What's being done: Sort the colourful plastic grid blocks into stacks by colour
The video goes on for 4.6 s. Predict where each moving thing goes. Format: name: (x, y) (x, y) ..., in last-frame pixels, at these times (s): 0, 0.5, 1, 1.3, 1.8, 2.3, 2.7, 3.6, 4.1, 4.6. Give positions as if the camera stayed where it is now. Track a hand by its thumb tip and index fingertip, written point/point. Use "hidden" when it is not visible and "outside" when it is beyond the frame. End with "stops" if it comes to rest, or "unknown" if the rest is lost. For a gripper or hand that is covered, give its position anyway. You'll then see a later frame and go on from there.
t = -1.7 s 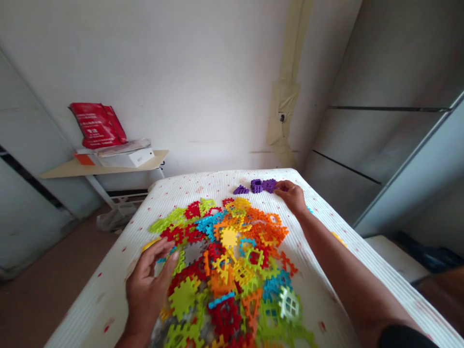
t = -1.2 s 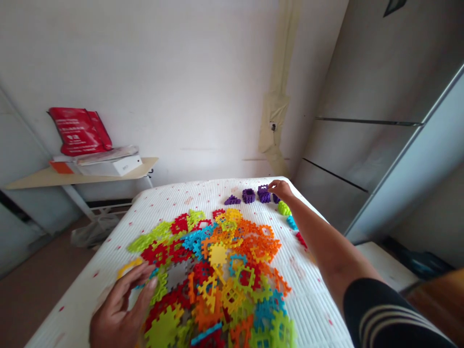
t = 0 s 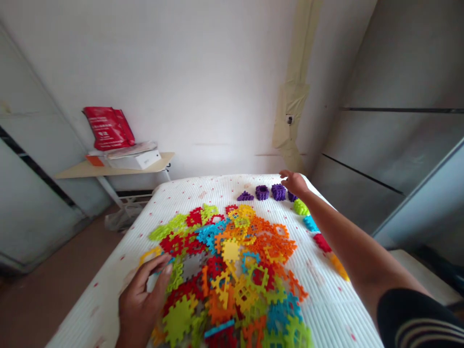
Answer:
pile of mixed colourful grid blocks: (226, 274) (226, 274) (218, 293) (220, 293) (220, 290) (226, 290) (220, 292) (222, 300) (222, 293) (216, 278)
left hand: (168, 268)/(164, 258) (162, 263)/(161, 255) (166, 270)/(169, 256) (161, 275)/(170, 257) (156, 274)/(164, 257) (158, 265)/(155, 248) (158, 267)/(158, 249) (153, 266)/(152, 250) outside outside/(215, 324)
right hand: (284, 183)/(278, 175) (223, 232)/(216, 231) (222, 252)/(214, 252) (233, 248)/(230, 251) (257, 220)/(256, 216) (263, 225)/(262, 218) (247, 223)/(247, 219) (277, 262)/(269, 239) outside/(282, 343) outside/(231, 306)

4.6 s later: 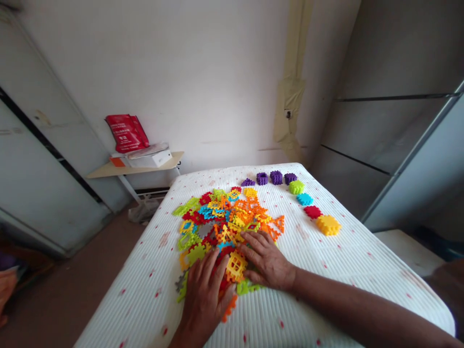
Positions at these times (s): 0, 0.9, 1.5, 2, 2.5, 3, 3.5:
pile of mixed colourful grid blocks: (226, 235) (222, 240) (218, 241) (218, 235) (220, 231) (220, 235) (221, 238)
left hand: (228, 282)/(227, 257) (173, 247)/(167, 237) (190, 229)/(185, 218) (170, 227)/(169, 223) stops
right hand: (245, 277)/(237, 247) (271, 207)/(270, 199) (241, 213)/(245, 203) (250, 194)/(253, 188) (240, 199)/(241, 197) (252, 191)/(249, 195) (254, 195)/(253, 197)

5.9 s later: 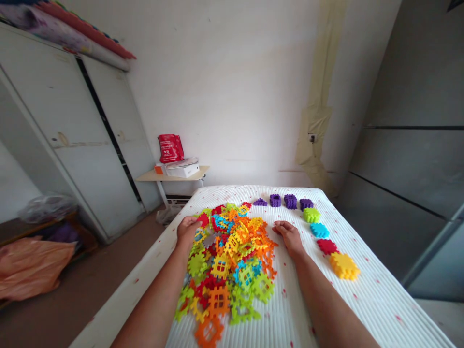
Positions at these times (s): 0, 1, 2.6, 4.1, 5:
red grid block: hidden (245, 228) (324, 242) (328, 244) (328, 244)
right hand: (276, 225)/(276, 225) (242, 237)/(246, 222) (328, 250)/(327, 242) unknown

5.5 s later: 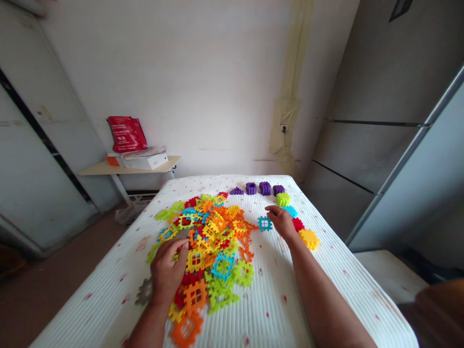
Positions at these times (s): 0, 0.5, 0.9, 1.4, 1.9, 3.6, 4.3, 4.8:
blue window grid block: (265, 223) (265, 222) (271, 214) (272, 213) (273, 214) (270, 212) stops
lime green grid block: (243, 273) (243, 273) (243, 273) (243, 273) (243, 273) hidden (265, 203) (266, 201)
left hand: (185, 245)/(188, 242) (186, 245)/(188, 241) (186, 245)/(188, 242) (187, 245)/(189, 242) (186, 245)/(188, 243) (125, 248)/(121, 248) stops
right hand: (268, 214)/(264, 211) (264, 227)/(270, 222) (271, 219)/(274, 217) stops

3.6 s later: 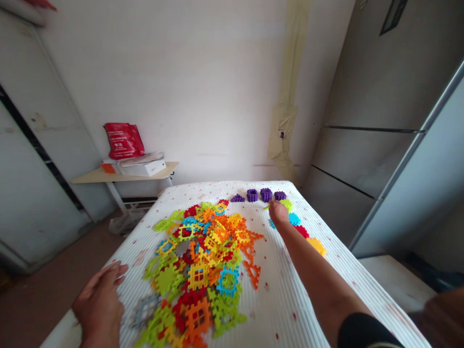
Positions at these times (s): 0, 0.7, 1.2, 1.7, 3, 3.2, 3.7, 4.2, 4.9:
left hand: (122, 265)/(116, 264) (124, 265)/(119, 264) (125, 265)/(120, 264) (125, 265)/(121, 265) (126, 268)/(122, 265) (127, 266)/(122, 264) (142, 264)/(142, 260) (144, 264)/(144, 260) (132, 269)/(131, 268)

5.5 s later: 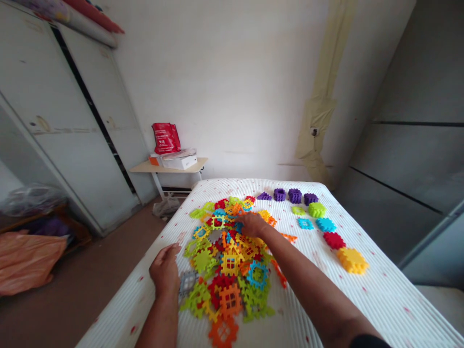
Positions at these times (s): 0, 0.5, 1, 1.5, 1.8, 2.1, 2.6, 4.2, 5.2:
blue grid block: (238, 227) (239, 228) (241, 227) (294, 227) (301, 230) (300, 233) (306, 227) (303, 221) (306, 221)
right hand: (244, 229)/(234, 224) (244, 228)/(239, 226) (249, 223)/(242, 222) (304, 230)/(299, 230) (308, 236)/(303, 234) (311, 237)/(306, 232) (306, 231)/(308, 224) (303, 228)/(307, 224) (263, 221)/(264, 219)

